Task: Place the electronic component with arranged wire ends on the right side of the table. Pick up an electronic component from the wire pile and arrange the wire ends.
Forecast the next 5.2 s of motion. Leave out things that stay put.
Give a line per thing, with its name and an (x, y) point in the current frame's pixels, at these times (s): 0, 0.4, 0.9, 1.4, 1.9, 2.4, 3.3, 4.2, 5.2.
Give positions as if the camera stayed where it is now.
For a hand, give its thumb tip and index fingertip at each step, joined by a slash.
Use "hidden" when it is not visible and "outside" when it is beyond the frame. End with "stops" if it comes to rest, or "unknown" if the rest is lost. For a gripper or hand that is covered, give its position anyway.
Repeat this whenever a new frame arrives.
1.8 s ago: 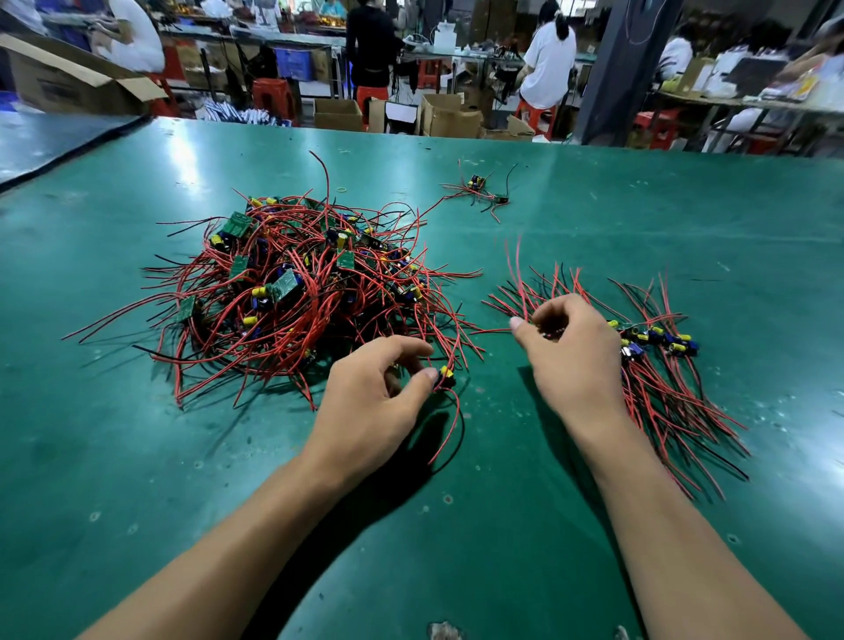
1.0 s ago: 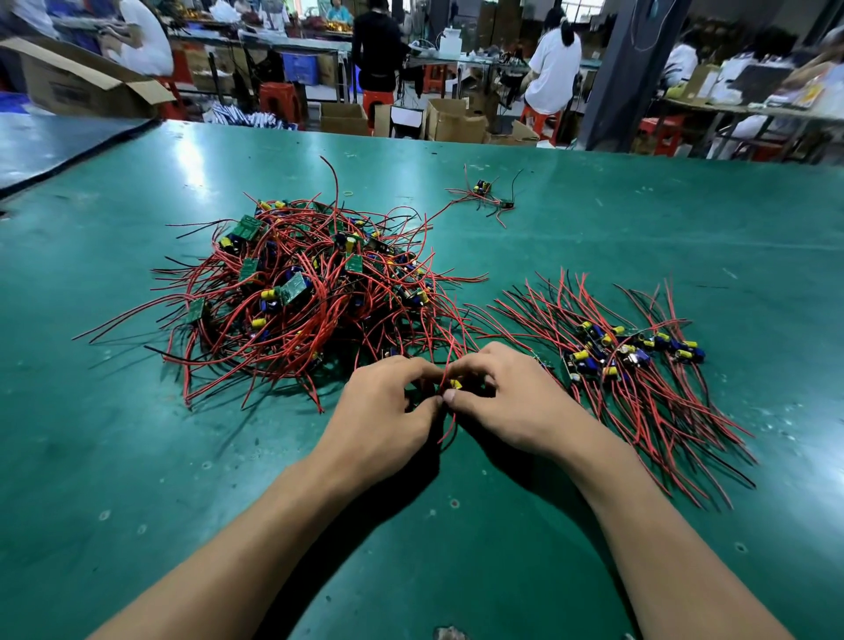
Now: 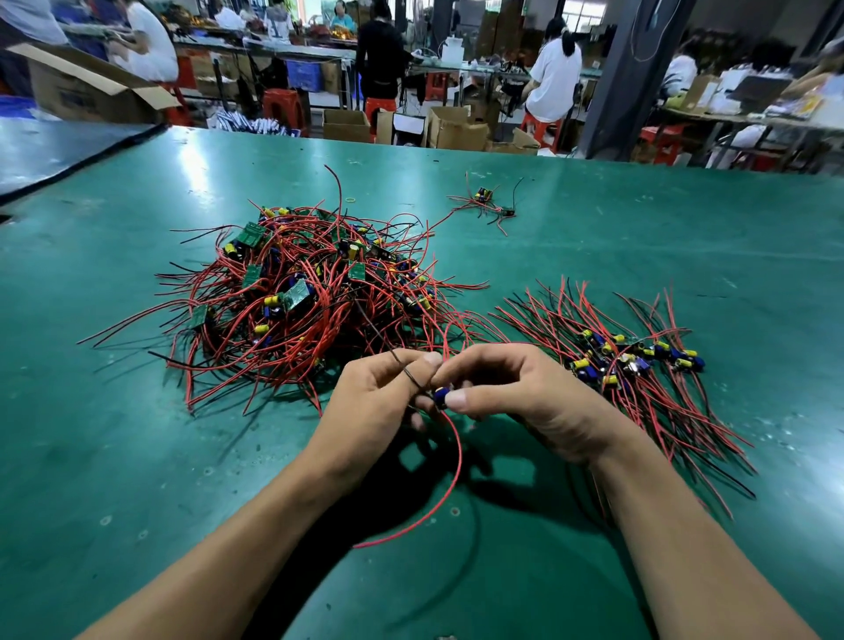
small circuit board with red and black wires: (439, 396) (432, 436) (468, 439) (465, 429) (451, 427) (443, 419) (431, 432) (430, 446) (407, 451)
left hand: (439, 360)/(452, 375) (456, 383)/(461, 372) (474, 414)/(471, 399) (457, 418)/(474, 399) (463, 393)/(474, 398) (458, 392)/(471, 394) (458, 392)/(466, 410) (464, 395)/(475, 400) (451, 385)/(457, 404)
right hand: (446, 408)/(434, 387) (452, 389)/(473, 374) (468, 333)/(446, 363) (476, 324)/(446, 345) (438, 365)/(426, 365) (465, 323)/(441, 351) (445, 340)/(416, 376) (481, 311)/(455, 364) (467, 330)/(452, 356)

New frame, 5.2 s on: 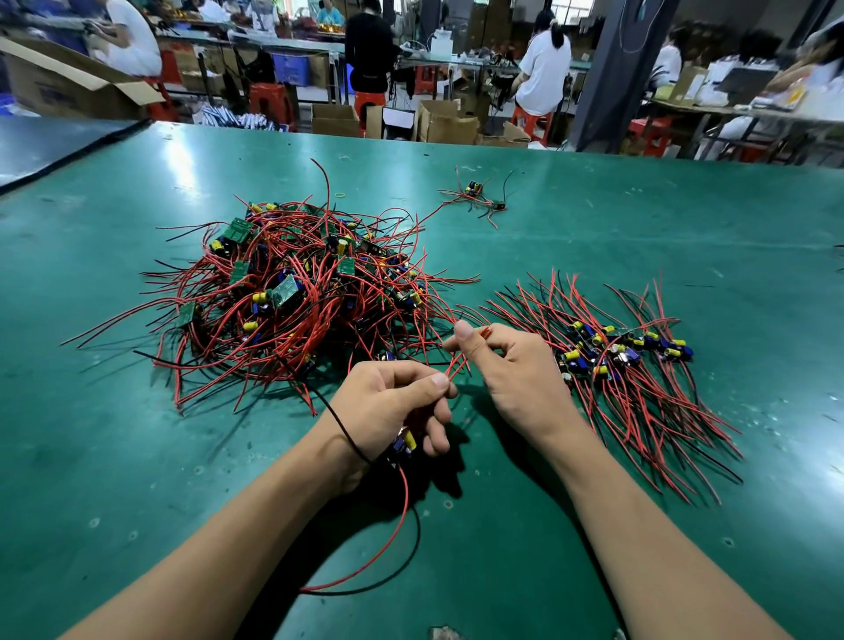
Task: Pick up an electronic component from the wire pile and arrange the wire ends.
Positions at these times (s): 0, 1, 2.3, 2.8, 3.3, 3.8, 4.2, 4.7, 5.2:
small circuit board with red and black wires: (401, 445) (402, 441) (403, 378) (433, 325) (433, 353) (432, 365) (453, 395) (453, 408) (439, 411)
left hand: (443, 377)/(450, 396) (442, 373)/(450, 390) (388, 316)/(396, 322) (384, 319)/(385, 315) (429, 333)/(443, 359) (430, 349)/(434, 361) (455, 384)/(466, 384) (453, 382)/(465, 385) (445, 376)/(452, 382)
right hand: (458, 322)/(444, 349) (442, 332)/(427, 366) (397, 407)/(419, 401) (442, 321)/(437, 347) (447, 356)/(434, 361) (434, 343)/(419, 340) (459, 320)/(451, 343) (477, 304)/(467, 327) (417, 344)/(410, 384)

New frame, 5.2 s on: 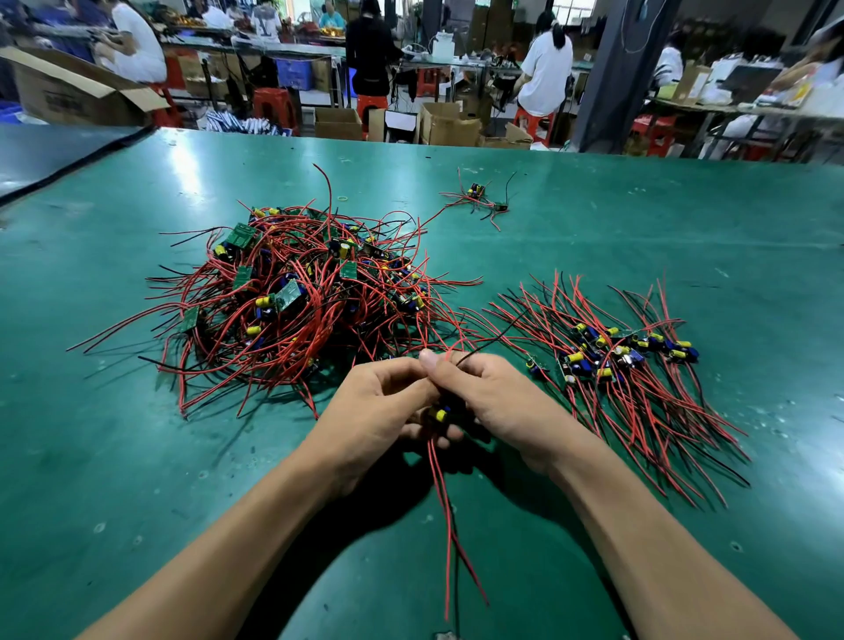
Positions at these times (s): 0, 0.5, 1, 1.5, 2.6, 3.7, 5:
small circuit board with red and black wires: (442, 414) (444, 409) (436, 429) (437, 432) (431, 426) (426, 424) (434, 435)
left hand: (448, 379)/(455, 386) (447, 392)/(459, 385) (455, 395)/(467, 404) (452, 400)/(462, 397) (452, 400)/(452, 405) (448, 399)/(450, 403) (456, 409)/(453, 413)
right hand: (420, 347)/(412, 387) (442, 349)/(428, 365) (439, 348)/(404, 356) (424, 360)/(421, 416) (444, 341)/(427, 379) (430, 346)/(412, 380) (511, 298)/(478, 342)

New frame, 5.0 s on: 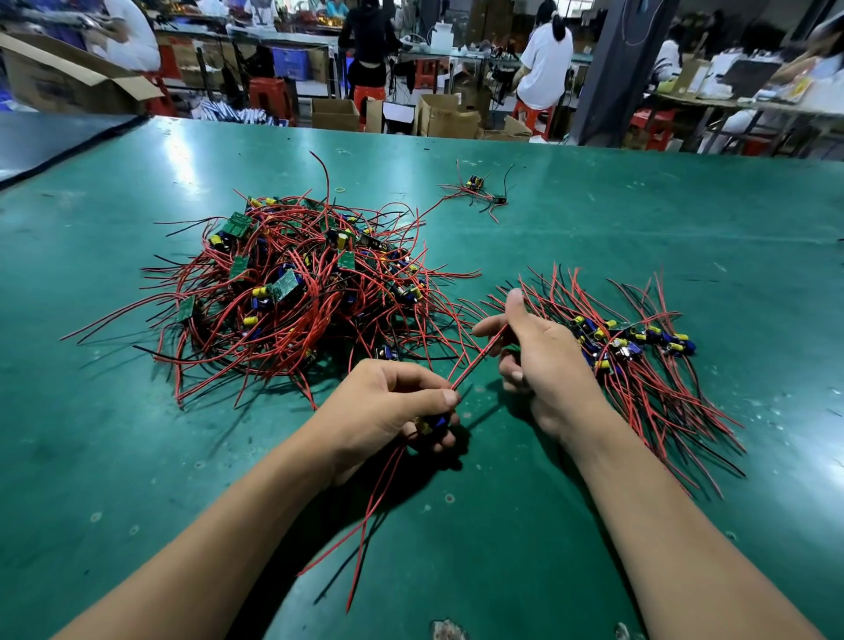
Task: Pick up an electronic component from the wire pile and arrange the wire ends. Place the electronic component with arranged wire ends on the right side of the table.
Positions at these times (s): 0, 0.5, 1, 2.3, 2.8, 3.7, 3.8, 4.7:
small circuit board with red and black wires: (433, 425) (435, 419) (438, 376) hidden (548, 341) stops
small circuit board with red and black wires: (386, 352) (386, 352) hidden (407, 377) (444, 368) (460, 365) (457, 368) (441, 390)
left hand: (454, 400)/(451, 404) (451, 390)/(454, 396) (383, 307)/(442, 338) (434, 361)/(437, 352) (438, 355)/(439, 341) (435, 334)/(456, 377) (442, 337)/(456, 375) (446, 379)/(455, 372)
right hand: (510, 289)/(476, 334) (499, 288)/(466, 319) (436, 332)/(455, 344) (458, 359)/(456, 338) (426, 381)/(412, 358) (470, 303)/(463, 343) (460, 310)/(450, 348) (440, 332)/(441, 354)

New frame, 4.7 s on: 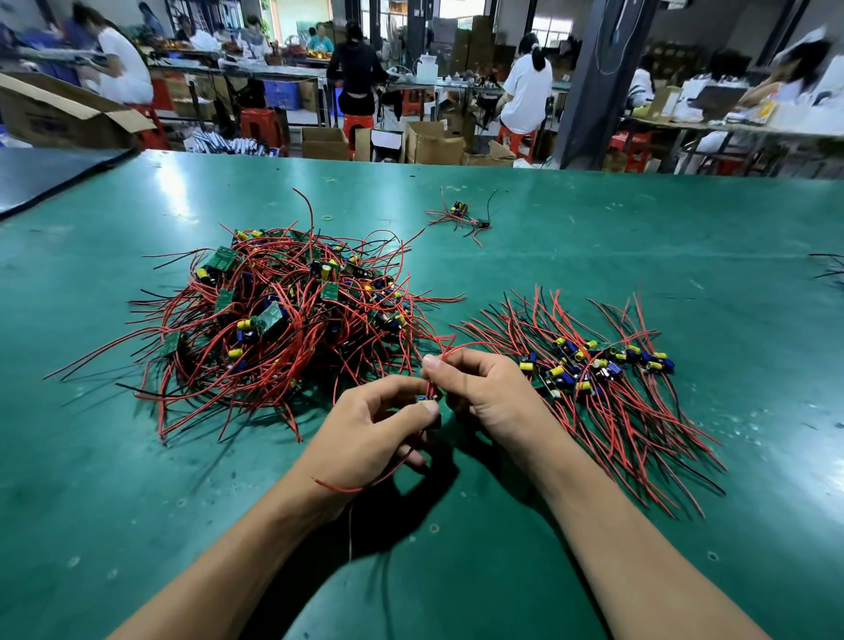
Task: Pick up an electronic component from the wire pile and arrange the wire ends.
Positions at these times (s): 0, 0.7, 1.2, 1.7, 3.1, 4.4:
small circuit board with red and black wires: (425, 416) (411, 433) (409, 438) (411, 448) (401, 445) (399, 441)
left hand: (429, 405)/(437, 397) (420, 392)/(430, 411) (423, 399)/(431, 423) (436, 400)/(443, 427) (438, 403)/(443, 432) (424, 388)/(433, 415)
right hand: (422, 359)/(423, 379) (411, 364)/(409, 385) (426, 349)/(411, 389) (451, 333)/(439, 377) (476, 323)/(447, 332) (468, 319)/(425, 347)

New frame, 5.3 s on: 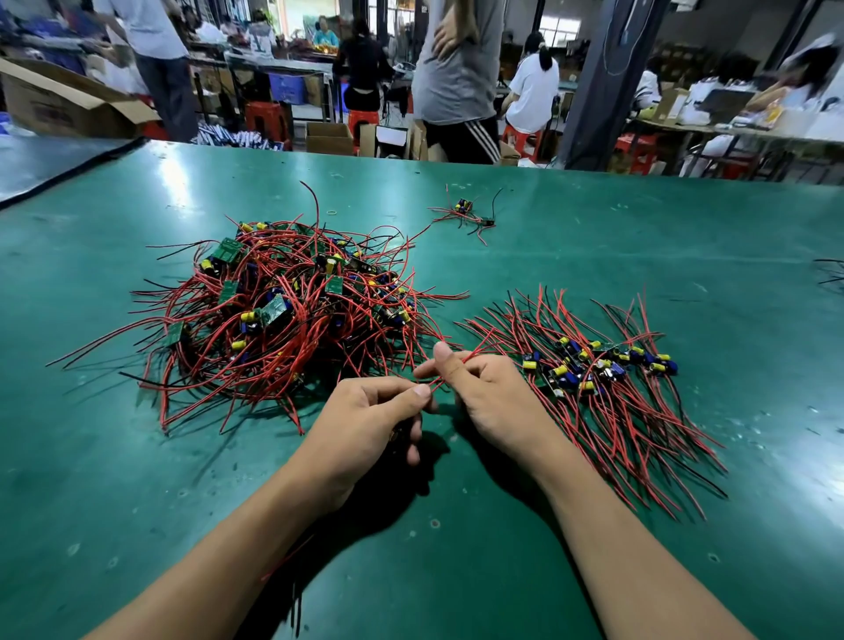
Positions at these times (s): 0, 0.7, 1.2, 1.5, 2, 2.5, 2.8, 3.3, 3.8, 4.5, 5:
small circuit board with red and black wires: (397, 438) (401, 438) (400, 434) (406, 413) (391, 376) (413, 388) (437, 406) (429, 435) (416, 431) (410, 448) (380, 455)
left hand: (429, 390)/(436, 416) (434, 391)/(441, 415) (428, 393)/(440, 405) (404, 356)/(417, 367) (368, 328)/(377, 337) (413, 360)/(433, 398) (431, 393)/(426, 396) (430, 400)/(437, 408) (427, 391)/(439, 402) (429, 395)/(440, 402) (422, 378)/(431, 398)
right hand: (435, 345)/(417, 385) (483, 319)/(483, 356) (476, 307)/(431, 348) (428, 353)/(418, 377) (374, 404)/(409, 407) (424, 371)/(421, 400) (418, 368)/(425, 386) (426, 362)/(410, 378) (411, 355)/(392, 391) (467, 324)/(422, 338) (437, 350)/(432, 347)

